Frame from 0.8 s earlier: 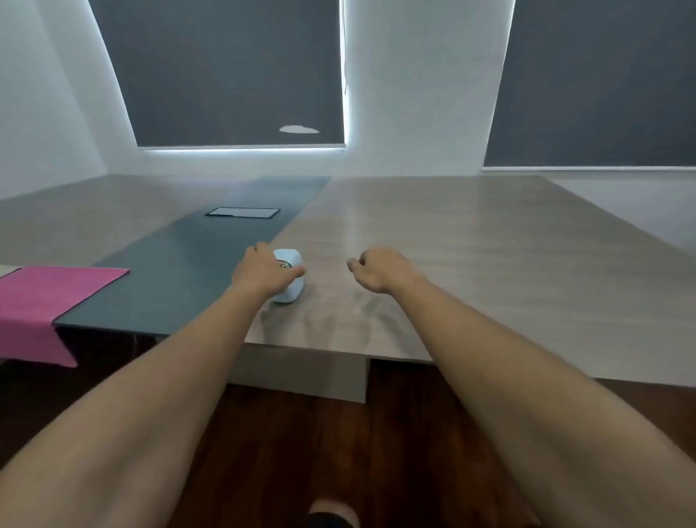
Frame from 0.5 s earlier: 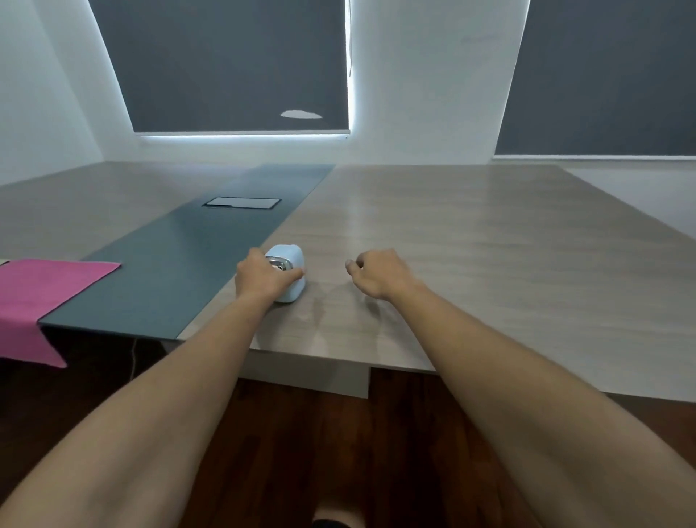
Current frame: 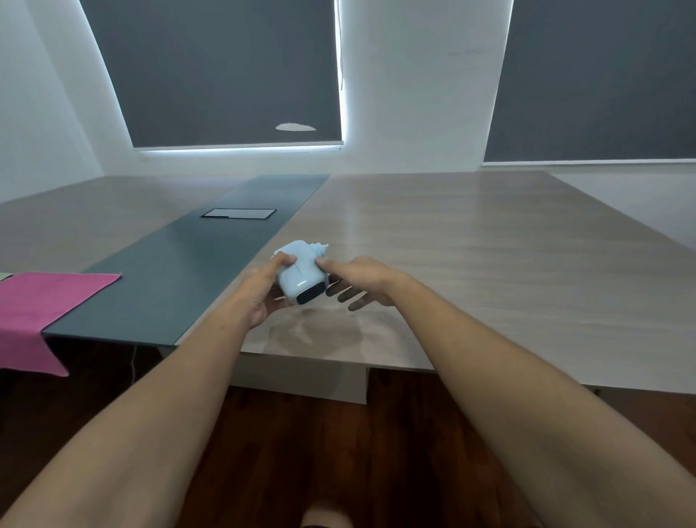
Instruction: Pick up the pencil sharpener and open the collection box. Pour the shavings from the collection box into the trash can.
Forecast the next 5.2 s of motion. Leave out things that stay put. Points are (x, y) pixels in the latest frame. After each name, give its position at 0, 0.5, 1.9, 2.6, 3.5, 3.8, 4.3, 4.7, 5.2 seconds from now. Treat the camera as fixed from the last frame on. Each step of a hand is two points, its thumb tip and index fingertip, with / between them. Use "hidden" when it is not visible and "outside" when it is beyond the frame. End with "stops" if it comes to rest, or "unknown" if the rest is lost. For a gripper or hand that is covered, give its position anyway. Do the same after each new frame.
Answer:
light blue pencil sharpener: (300, 272) (314, 266) (279, 290) stops
translucent shavings collection box: hidden hidden (365, 281) (574, 276) outside outside outside outside outside
left hand: (297, 261)/(298, 265) (311, 258)/(313, 258) (301, 287)/(259, 275) (504, 245)/(466, 237) outside outside outside outside outside
right hand: (318, 260)/(326, 285) (332, 263)/(331, 283) (377, 269)/(371, 280) (604, 268)/(585, 272) outside outside outside outside outside

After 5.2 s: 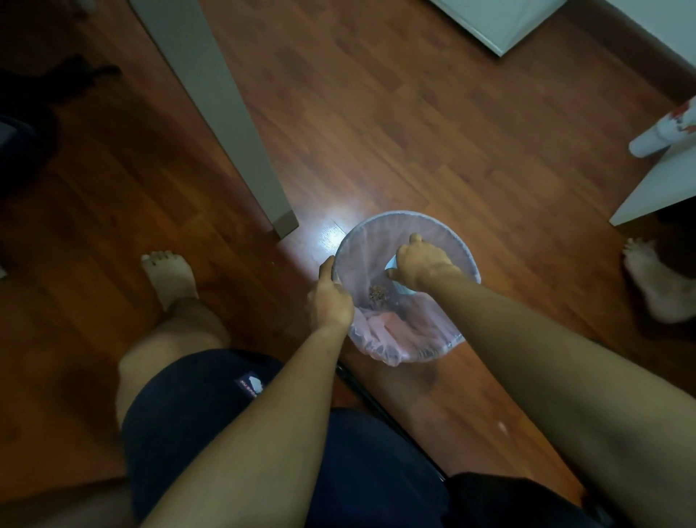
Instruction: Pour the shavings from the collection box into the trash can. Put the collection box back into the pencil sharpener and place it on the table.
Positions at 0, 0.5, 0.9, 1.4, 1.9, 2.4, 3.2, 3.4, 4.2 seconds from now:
translucent shavings collection box: (396, 274) (401, 259) (391, 177) hidden hidden hidden hidden hidden hidden
left hand: (332, 283)/(333, 256) (339, 262)/(323, 250) (305, 171)/(302, 207) unknown
right hand: (388, 268)/(404, 257) (391, 244)/(412, 244) (394, 126)/(414, 173) unknown

